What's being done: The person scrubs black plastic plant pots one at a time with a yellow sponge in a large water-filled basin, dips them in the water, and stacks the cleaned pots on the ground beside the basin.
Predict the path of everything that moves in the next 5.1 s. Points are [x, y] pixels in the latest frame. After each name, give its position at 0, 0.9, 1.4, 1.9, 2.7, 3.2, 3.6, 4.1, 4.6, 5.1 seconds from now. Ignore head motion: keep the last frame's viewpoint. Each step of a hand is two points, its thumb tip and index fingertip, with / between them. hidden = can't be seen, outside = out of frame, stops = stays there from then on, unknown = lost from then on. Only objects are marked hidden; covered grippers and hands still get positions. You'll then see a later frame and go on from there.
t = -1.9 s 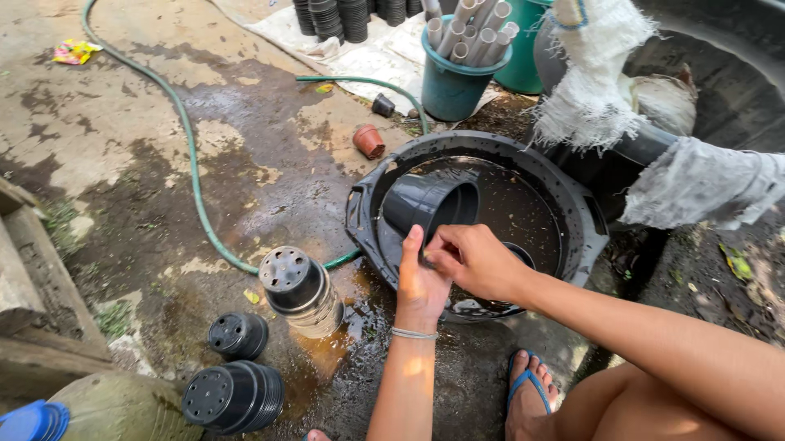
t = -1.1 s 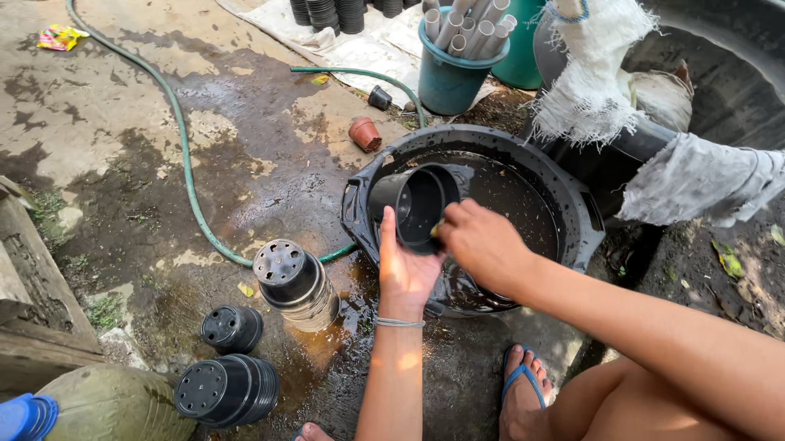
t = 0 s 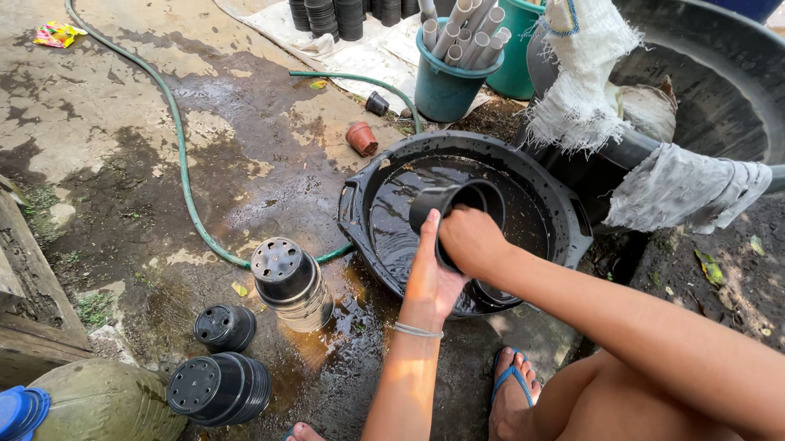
yellow sponge: hidden hidden [427, 264] [498, 237] hidden hidden [485, 228] [476, 232] [490, 233] [504, 234]
black plastic plant pot: [456, 218] [451, 219] [430, 226] [384, 214] [373, 230] [390, 214] [408, 200] [383, 251] [391, 211] [413, 168]
left hand: [428, 218]/[451, 211] [448, 218]/[444, 223] [421, 221]/[429, 233] [395, 235]/[350, 225] [393, 252]/[342, 262] [396, 251]/[346, 230] [407, 239]/[354, 209] [396, 252]/[355, 263] [398, 241]/[345, 221] [409, 212]/[358, 167]
right hand: [452, 238]/[454, 234] [464, 243]/[464, 237] [445, 271]/[433, 261] [509, 237]/[499, 232] [465, 241]/[453, 241] [469, 228]/[472, 240] [473, 223]/[482, 235] [461, 227]/[470, 236] [469, 244]/[454, 240] [481, 224]/[482, 230]

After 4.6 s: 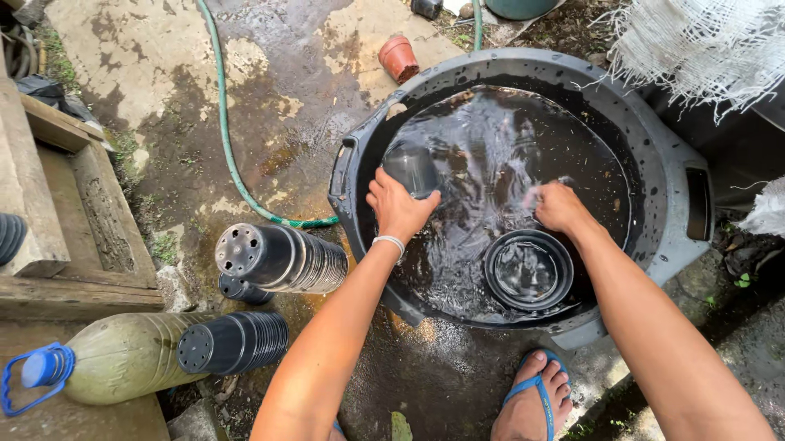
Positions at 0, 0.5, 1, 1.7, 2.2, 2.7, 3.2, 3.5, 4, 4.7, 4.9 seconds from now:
yellow sponge: [564, 190] [586, 192] [607, 195] [596, 186] [564, 231] [552, 232] [548, 240] [554, 226] [554, 209] [559, 210] [569, 185]
black plastic plant pot: [411, 172] [397, 140] [186, 135] [236, 323] [202, 352] stops
black plastic plant pot: [527, 271] [527, 271] [527, 271] [527, 271] [527, 271] [513, 265] [509, 264] [506, 255] [442, 208] [475, 226] [448, 238]
nested black plastic pots: [529, 274] [529, 274] [529, 274] [529, 274] [529, 274] [514, 272] [509, 275] [504, 273] [456, 235] [333, 233] [333, 233]
left hand: [437, 195]/[378, 170] [433, 174]/[362, 120] [264, 157]/[157, 150] [278, 313]/[207, 316] [396, 289]/[378, 299] [484, 252]/[472, 240] [483, 250]/[469, 231] [475, 231]/[462, 219] [420, 216]/[416, 202] [440, 195]/[469, 197] [440, 205]/[464, 198]
right hand: [532, 202]/[514, 195] [554, 177]/[557, 182] [578, 187]/[601, 207] [563, 176]/[582, 194] [543, 237]/[553, 228] [540, 232]/[551, 226] [543, 233]/[555, 226] [544, 222]/[559, 216] [532, 208]/[538, 209] [517, 220]/[526, 196] [555, 175]/[551, 163]

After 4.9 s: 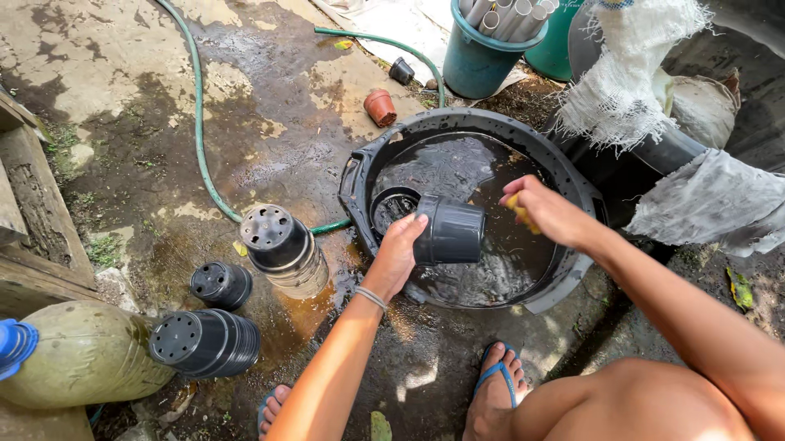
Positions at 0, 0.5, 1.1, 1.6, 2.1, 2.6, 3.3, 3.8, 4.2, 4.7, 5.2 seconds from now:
yellow sponge: [519, 208] [448, 206] [470, 181] [422, 212] [405, 231] [413, 230] [480, 162] [456, 198] [503, 147] [494, 184] [478, 168]
black plastic plant pot: [446, 232] [443, 223] [444, 185] [433, 195] [418, 178] [398, 181] [459, 210] [467, 178] [486, 208] [452, 225] [445, 229]
left hand: [423, 216]/[441, 214] [442, 201]/[459, 205] [463, 181]/[472, 197] [414, 189]/[431, 185] [378, 200]/[394, 189] [375, 198]/[392, 182] [421, 196]/[433, 194] [438, 204]/[457, 194] [451, 189]/[468, 192] [432, 188]/[434, 211] [434, 192]/[437, 213]
right hand: [511, 199]/[504, 193] [479, 224]/[447, 189] [487, 180]/[469, 163] [447, 225]/[431, 213] [425, 247]/[412, 227] [431, 241]/[427, 219] [487, 171]/[488, 164] [471, 199]/[470, 188] [512, 148]/[513, 141] [492, 191]/[497, 186] [478, 173]/[486, 165]

